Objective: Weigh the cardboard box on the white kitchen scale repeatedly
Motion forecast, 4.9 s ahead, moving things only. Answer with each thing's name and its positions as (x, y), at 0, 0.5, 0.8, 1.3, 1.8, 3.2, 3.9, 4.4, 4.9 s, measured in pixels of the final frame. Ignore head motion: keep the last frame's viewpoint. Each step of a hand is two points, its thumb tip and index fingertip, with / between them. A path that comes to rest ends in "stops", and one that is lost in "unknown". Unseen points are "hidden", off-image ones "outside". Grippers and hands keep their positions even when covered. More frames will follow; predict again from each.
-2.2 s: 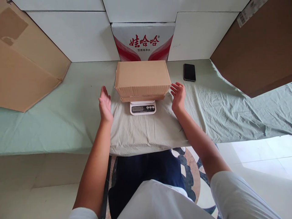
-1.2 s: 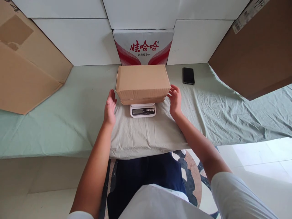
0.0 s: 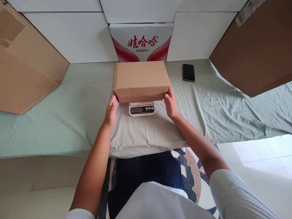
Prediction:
small brown cardboard box: (141, 81) (139, 77) (138, 61) (139, 63) (140, 67) (139, 67) (139, 67) (139, 67) (138, 62)
left hand: (113, 103)/(120, 89) (108, 102)/(118, 86) (101, 86)/(119, 70) (112, 74)/(123, 67) stops
right hand: (166, 93)/(164, 79) (162, 92)/(161, 76) (165, 78)/(163, 61) (158, 68)/(156, 59) (157, 71)/(155, 65) (156, 70)/(154, 66) (157, 70)/(153, 67) (155, 71)/(152, 67) (155, 68)/(154, 60)

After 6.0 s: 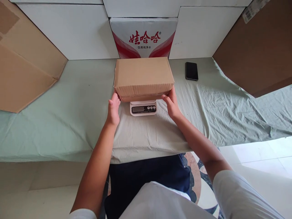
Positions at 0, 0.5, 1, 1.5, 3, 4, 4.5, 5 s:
small brown cardboard box: (144, 78) (143, 78) (144, 78) (144, 79) (143, 79) (144, 79) (140, 49) (142, 64)
left hand: (107, 100)/(123, 86) (104, 100)/(119, 84) (103, 100)/(119, 84) (102, 100)/(119, 84) (97, 100)/(114, 82) (103, 100)/(121, 84) (100, 70)/(119, 62) (112, 70)/(124, 65)
right hand: (163, 95)/(163, 81) (166, 94)/(166, 80) (167, 93)/(168, 78) (167, 93)/(168, 78) (170, 92)/(170, 77) (167, 93)/(165, 80) (165, 69)/(169, 47) (157, 70)/(159, 62)

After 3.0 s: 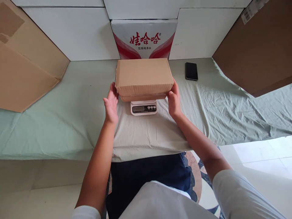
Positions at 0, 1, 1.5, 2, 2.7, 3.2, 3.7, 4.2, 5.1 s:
small brown cardboard box: (144, 79) (144, 79) (140, 50) (143, 64) (142, 66) (142, 65) (141, 64) (141, 68) (145, 79)
left hand: (99, 100)/(115, 82) (104, 99)/(122, 84) (102, 70)/(120, 63) (113, 70)/(125, 66) (102, 71)/(115, 65) (110, 70)/(123, 67) (111, 69)/(123, 65) (102, 94)/(117, 79) (110, 101)/(121, 87)
right hand: (169, 92)/(169, 77) (167, 93)/(165, 80) (165, 69)/(168, 48) (157, 70)/(159, 63) (162, 70)/(164, 64) (158, 72)/(157, 65) (156, 72)/(157, 64) (162, 93)/(165, 72) (164, 99)/(166, 82)

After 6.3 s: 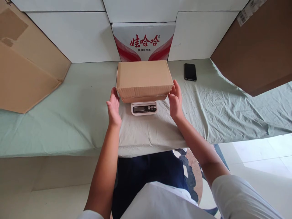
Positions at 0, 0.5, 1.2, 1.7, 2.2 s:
small brown cardboard box: (145, 80) (145, 80) (144, 80) (145, 81) (142, 57)
left hand: (104, 101)/(115, 86) (102, 103)/(115, 86) (105, 102)/(117, 87) (113, 103)/(123, 88) (98, 83)/(117, 68)
right hand: (170, 95)/(173, 80) (170, 94)/(170, 81) (168, 95)/(164, 85) (164, 97)/(163, 85) (164, 81)/(166, 63)

